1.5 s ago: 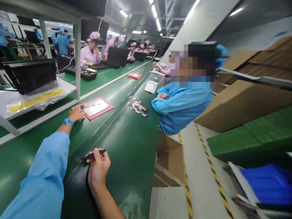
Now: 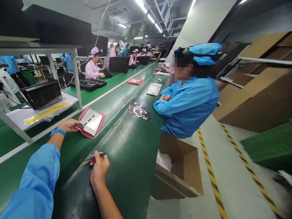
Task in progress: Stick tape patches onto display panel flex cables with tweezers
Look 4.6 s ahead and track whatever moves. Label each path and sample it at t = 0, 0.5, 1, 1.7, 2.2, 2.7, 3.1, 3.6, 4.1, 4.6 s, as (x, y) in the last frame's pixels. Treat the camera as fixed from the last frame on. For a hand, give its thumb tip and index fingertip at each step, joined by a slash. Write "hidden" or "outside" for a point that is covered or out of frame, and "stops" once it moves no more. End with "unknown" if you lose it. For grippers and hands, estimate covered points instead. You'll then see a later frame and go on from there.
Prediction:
display panel on pink bubble wrap: (91, 122) (68, 138) outside outside outside outside outside outside outside outside
black tweezers: (95, 157) (111, 153) (100, 175) outside outside outside outside outside outside outside
yellow tape patch: (83, 162) (100, 151) (90, 176) outside outside outside outside outside outside hidden
left hand: (83, 120)/(83, 123) (56, 142)/(57, 144) outside outside outside outside outside outside outside outside
right hand: (97, 149)/(98, 155) (114, 146)/(111, 149) (97, 166)/(101, 174) outside outside outside outside outside outside outside

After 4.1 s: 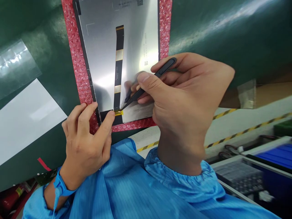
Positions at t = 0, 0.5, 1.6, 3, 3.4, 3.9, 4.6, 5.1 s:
display panel on pink bubble wrap: (120, 58) (119, 58) (116, 84) (116, 84) (116, 84) (116, 84) (120, 61) (121, 60)
black tweezers: (147, 85) (159, 82) (116, 134) outside outside (146, 89) (142, 88) (143, 87)
yellow tape patch: (119, 113) hidden (114, 119) (114, 119) (114, 119) (114, 119) hidden hidden
gray tape patch: hidden hidden hidden (4, 154) outside (124, 113) (120, 114) (121, 114)
left hand: (105, 129)/(112, 114) (105, 129)/(119, 112) (65, 189)/(57, 170) (17, 159)/outside (3, 159)/outside (90, 145)/(89, 136) (108, 128)/(103, 115) (108, 127)/(103, 115)
right hand: (135, 71)/(149, 75) (154, 65)/(166, 71) (96, 129)/(120, 119) outside outside (132, 79)/(142, 81) (127, 80)/(134, 84) (129, 81)/(135, 85)

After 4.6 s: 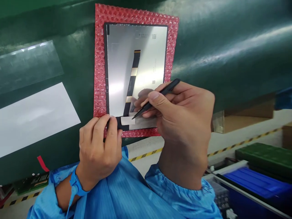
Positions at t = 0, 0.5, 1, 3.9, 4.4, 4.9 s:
display panel on pink bubble wrap: (135, 74) (136, 73) (136, 74) outside outside outside
black tweezers: (156, 99) (156, 99) (156, 99) (5, 172) hidden hidden
left hand: (116, 131)/(115, 119) (116, 131)/(115, 119) (115, 132)/(124, 122) outside outside outside
right hand: (143, 90)/(148, 95) (144, 92)/(149, 96) (144, 91)/(149, 96) outside/(5, 165) unknown

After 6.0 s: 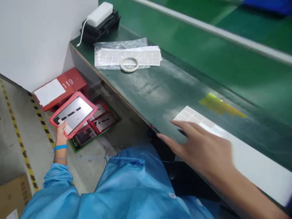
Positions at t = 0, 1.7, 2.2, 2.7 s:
display panel on pink bubble wrap: (74, 114) (80, 124) (82, 123) (77, 121)
left hand: (67, 118)/(68, 118) (75, 123)/(75, 125) (78, 122)/(78, 124) (70, 120)/(70, 121)

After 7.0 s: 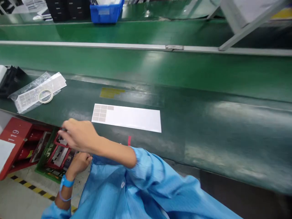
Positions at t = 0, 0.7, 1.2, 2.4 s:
black tweezers: hidden (176, 106) (157, 84) (136, 82)
left hand: (97, 159)/(93, 161) (136, 113)/(136, 112) (142, 97)/(138, 104) (120, 98)/(122, 92)
right hand: (58, 134)/(64, 132) (168, 99)/(154, 110) (149, 80)/(144, 94) (129, 81)/(133, 84)

